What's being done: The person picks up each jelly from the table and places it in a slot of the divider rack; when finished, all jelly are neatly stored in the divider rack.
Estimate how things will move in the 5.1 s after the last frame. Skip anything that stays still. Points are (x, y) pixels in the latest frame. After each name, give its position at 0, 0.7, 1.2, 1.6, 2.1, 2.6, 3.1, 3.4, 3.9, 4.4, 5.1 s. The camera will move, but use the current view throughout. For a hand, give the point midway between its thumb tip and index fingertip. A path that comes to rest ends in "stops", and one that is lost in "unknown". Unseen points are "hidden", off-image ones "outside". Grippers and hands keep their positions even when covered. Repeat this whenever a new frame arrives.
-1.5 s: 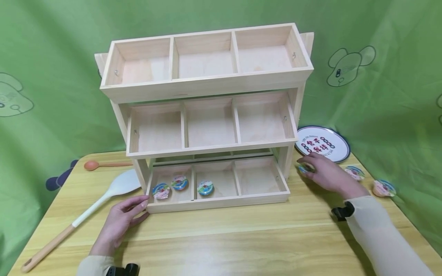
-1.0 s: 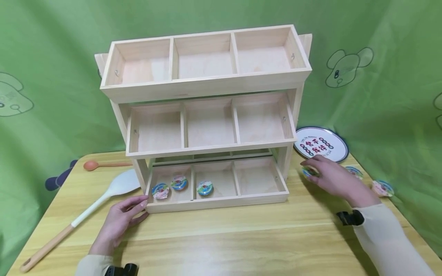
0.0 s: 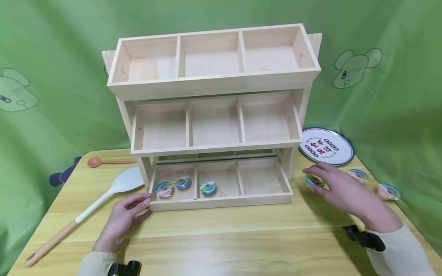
green jelly cup with rainbow lid: (313, 182) (301, 184) (286, 187) (275, 187) (261, 186) (246, 184) (232, 186) (226, 184) stops
right hand: (315, 178) (304, 182) (290, 185) (280, 187) (266, 186) (251, 184) (237, 186) (233, 184) (231, 186) (231, 185) (248, 185)

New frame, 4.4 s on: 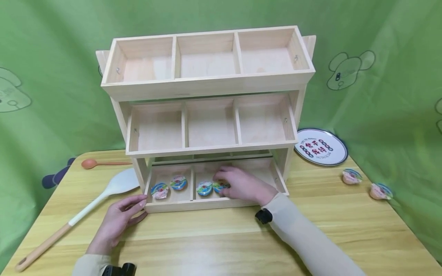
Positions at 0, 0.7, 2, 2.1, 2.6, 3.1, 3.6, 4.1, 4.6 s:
right hand: (227, 186) (244, 186) (285, 182) (290, 181) (320, 178) (338, 175) (349, 173) stops

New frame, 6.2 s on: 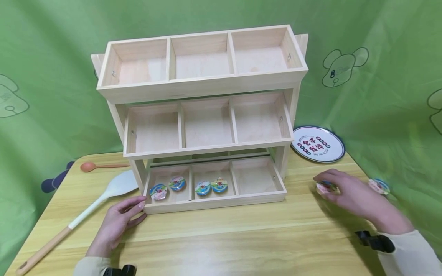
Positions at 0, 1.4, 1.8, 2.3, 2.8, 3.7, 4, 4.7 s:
pink jelly cup with rainbow lid: (325, 187) (273, 179) (264, 175) (254, 174) (247, 174) stops
right hand: (326, 186) (275, 177) (266, 174) (257, 172) (251, 173) (254, 172) (269, 172) (305, 174)

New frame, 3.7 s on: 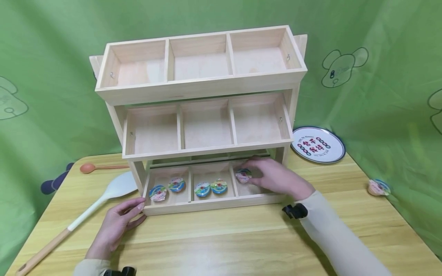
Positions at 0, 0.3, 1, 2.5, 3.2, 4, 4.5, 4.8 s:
pink jelly cup with rainbow lid: (378, 188) (378, 188) (378, 188) (375, 186) (367, 187) (348, 185) (334, 185) (327, 185)
right hand: (254, 173) (269, 173) (305, 176) (375, 182) (365, 184) (345, 182) (333, 183) (326, 182)

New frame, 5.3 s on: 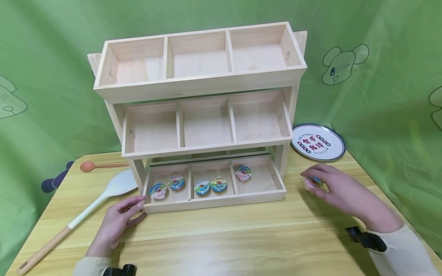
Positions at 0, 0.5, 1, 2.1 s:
pink jelly cup with rainbow lid: (314, 182) (298, 180) (280, 179) (262, 179)
right hand: (312, 180) (297, 179) (282, 176) (268, 179)

